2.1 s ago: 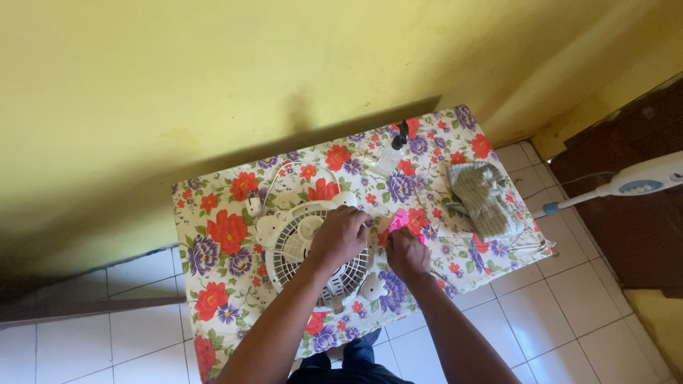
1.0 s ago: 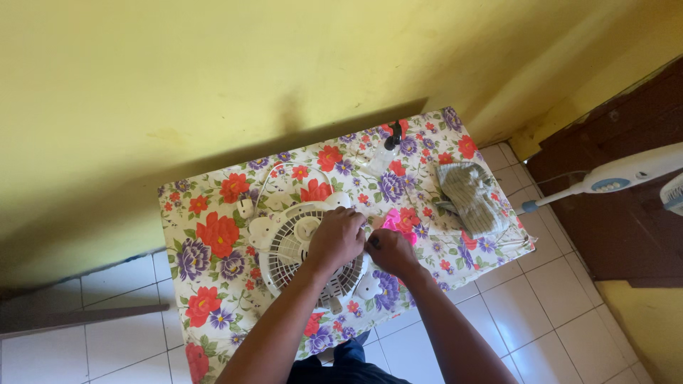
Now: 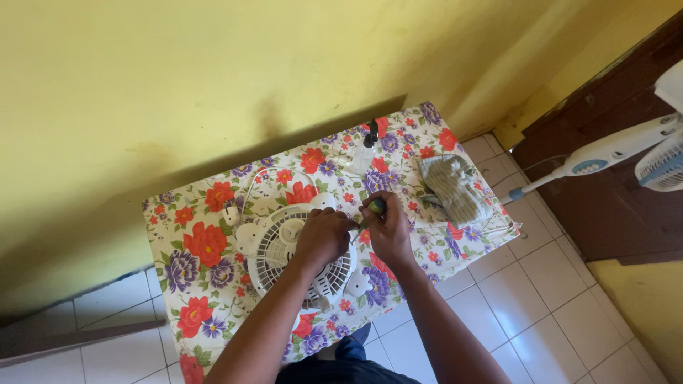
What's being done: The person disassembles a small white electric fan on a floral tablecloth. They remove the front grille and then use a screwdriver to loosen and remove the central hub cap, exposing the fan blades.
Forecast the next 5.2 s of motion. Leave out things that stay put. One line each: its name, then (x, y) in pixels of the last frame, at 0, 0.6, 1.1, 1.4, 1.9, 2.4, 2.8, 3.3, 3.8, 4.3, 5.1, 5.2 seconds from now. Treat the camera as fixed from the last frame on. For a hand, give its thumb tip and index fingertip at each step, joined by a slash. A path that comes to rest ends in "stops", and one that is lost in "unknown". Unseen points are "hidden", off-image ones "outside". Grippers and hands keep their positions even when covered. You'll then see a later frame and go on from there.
green-handled screwdriver: (368, 218) (366, 217) (361, 214) (369, 215) (371, 220) (367, 222) (365, 221) (360, 223) (359, 221) (366, 222) (360, 223) (357, 225)
left hand: (345, 235)/(357, 229) (348, 235)/(357, 228) (350, 237)/(353, 230) (355, 237)/(358, 225) (367, 239)/(357, 230) (366, 240)/(358, 232) (366, 242)/(357, 232) (365, 242)/(358, 230) (360, 239)/(355, 233) (363, 241)/(362, 231) stops
right hand: (365, 210)/(370, 201) (361, 212)/(365, 204) (354, 216)/(357, 205) (363, 220)/(369, 201) (357, 225)/(378, 217) (358, 228)/(383, 225) (358, 226)/(379, 227) (354, 220)/(379, 227) (349, 226)/(375, 230) (352, 225)/(379, 233) (357, 219)/(381, 232) (355, 220)/(382, 234)

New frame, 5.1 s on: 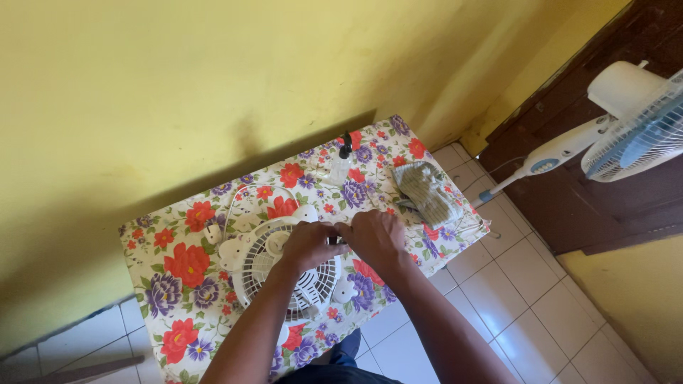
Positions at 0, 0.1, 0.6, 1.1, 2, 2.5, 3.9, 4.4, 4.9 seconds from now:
green-handled screwdriver: (343, 231) (339, 234) (340, 234) (338, 234) (337, 233) (337, 233) (339, 233) (373, 249) (371, 277)
left hand: (349, 250)/(338, 240) (347, 251)/(339, 242) (345, 249)/(340, 242) (343, 249)/(343, 243) (345, 249)/(339, 243) (345, 248)/(339, 244) (332, 240)/(345, 235) (329, 245)/(341, 236) (334, 282)/(341, 271)
right hand: (339, 228)/(363, 238) (337, 228)/(364, 240) (335, 229)/(359, 241) (331, 232)/(358, 243) (336, 225)/(359, 237) (333, 226)/(359, 238) (336, 229)/(353, 236) (372, 253)/(373, 242) (370, 280)/(369, 263)

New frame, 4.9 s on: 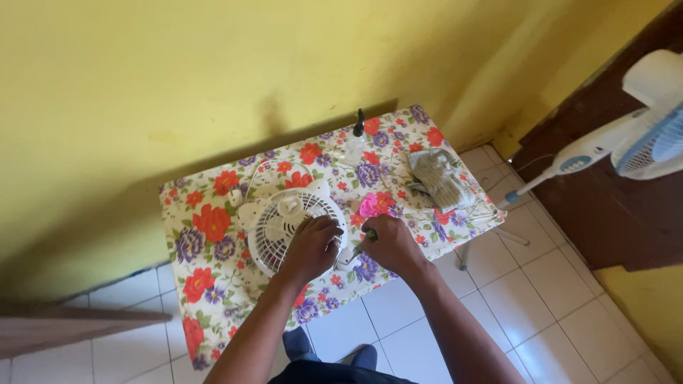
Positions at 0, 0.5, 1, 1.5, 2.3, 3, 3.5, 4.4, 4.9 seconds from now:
green-handled screwdriver: (366, 239) (361, 250) (348, 249) (342, 244) (349, 236) (342, 184) (331, 184) (328, 184) (318, 195)
left hand: (333, 243)/(340, 233) (335, 252)/(338, 239) (342, 266)/(347, 249) (337, 264)/(344, 244) (342, 256)/(349, 239) (340, 198)/(342, 209) (330, 198)/(337, 206) (328, 196)/(336, 205) (316, 208)/(325, 219)
right hand: (364, 241)/(366, 227) (364, 248)/(359, 238) (337, 254)/(361, 252) (345, 244)/(355, 245) (353, 243)/(359, 241) (394, 197)/(394, 193) (383, 205)/(386, 207) (350, 240)/(349, 237) (347, 264)/(347, 261)

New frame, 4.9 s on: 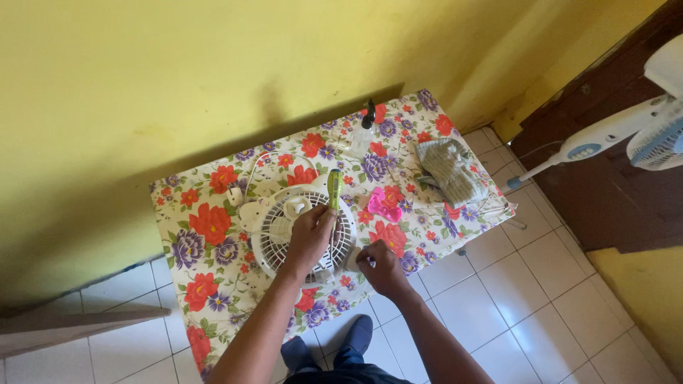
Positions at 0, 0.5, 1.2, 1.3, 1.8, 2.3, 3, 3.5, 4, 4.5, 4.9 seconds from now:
green-handled screwdriver: (334, 196) (336, 198) (383, 224) (378, 227) (379, 233) (373, 244) (367, 245) (363, 243) stops
left hand: (333, 210)/(341, 221) (334, 214)/(339, 226) (369, 241)/(374, 227) (370, 239)/(372, 228) (372, 242)/(374, 233) (368, 250)/(368, 236) (366, 258)/(368, 243) (366, 255)/(367, 242) (368, 261)/(368, 250) stops
right hand: (361, 263)/(362, 260) (364, 253)/(363, 249) (379, 224)/(386, 204) (378, 226)/(384, 207) (377, 237)/(380, 216) (376, 248)/(370, 227) (361, 242)/(368, 229) (361, 243)/(378, 238) (355, 243)/(383, 257) stops

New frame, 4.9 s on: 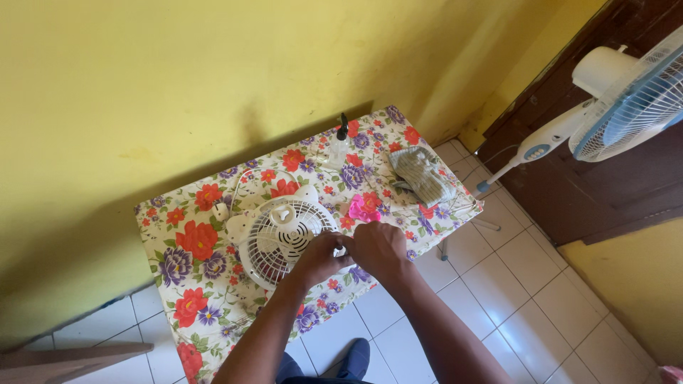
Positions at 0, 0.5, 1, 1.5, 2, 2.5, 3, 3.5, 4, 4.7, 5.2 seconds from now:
green-handled screwdriver: (346, 245) (346, 246) (345, 246) (345, 246) (346, 246) (345, 246) (346, 246) (349, 242) (351, 240) (372, 217) (378, 212)
left hand: (352, 260)/(353, 252) (356, 260)/(354, 254) (356, 261)/(353, 250) (354, 260)/(354, 255) (354, 261)/(353, 256) (353, 258)/(352, 248) (354, 262)/(353, 254) (353, 257)/(351, 246) (350, 257)/(350, 251) (327, 251)/(325, 219) (335, 242)/(330, 216)
right hand: (344, 243)/(368, 250) (344, 240)/(370, 249) (343, 240)/(369, 250) (341, 241)/(365, 252) (343, 240)/(367, 252) (342, 240)/(365, 254) (343, 242)/(367, 255) (340, 242)/(364, 248) (342, 244)/(362, 244) (370, 214)/(380, 212) (396, 194)/(393, 203)

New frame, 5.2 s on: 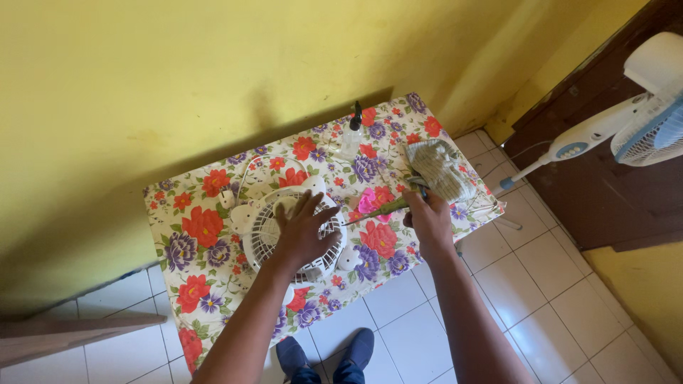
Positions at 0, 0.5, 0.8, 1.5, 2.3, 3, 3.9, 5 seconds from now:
green-handled screwdriver: (386, 209) (378, 210) (373, 208) (371, 209) (335, 238) (311, 273) (323, 272) (312, 280)
left hand: (339, 237)/(336, 210) (334, 227)/(334, 224) (326, 230)/(326, 228) (332, 235)/(333, 226) (284, 266)/(291, 255) (257, 288)/(266, 276) (264, 295)/(274, 282) (266, 299)/(274, 284)
right hand: (408, 191)/(404, 201) (404, 190)/(403, 202) (398, 189)/(396, 198) (399, 187)/(396, 196) (361, 218)/(359, 226) (337, 260)/(335, 268) (354, 254)/(351, 264) (335, 264)/(333, 266)

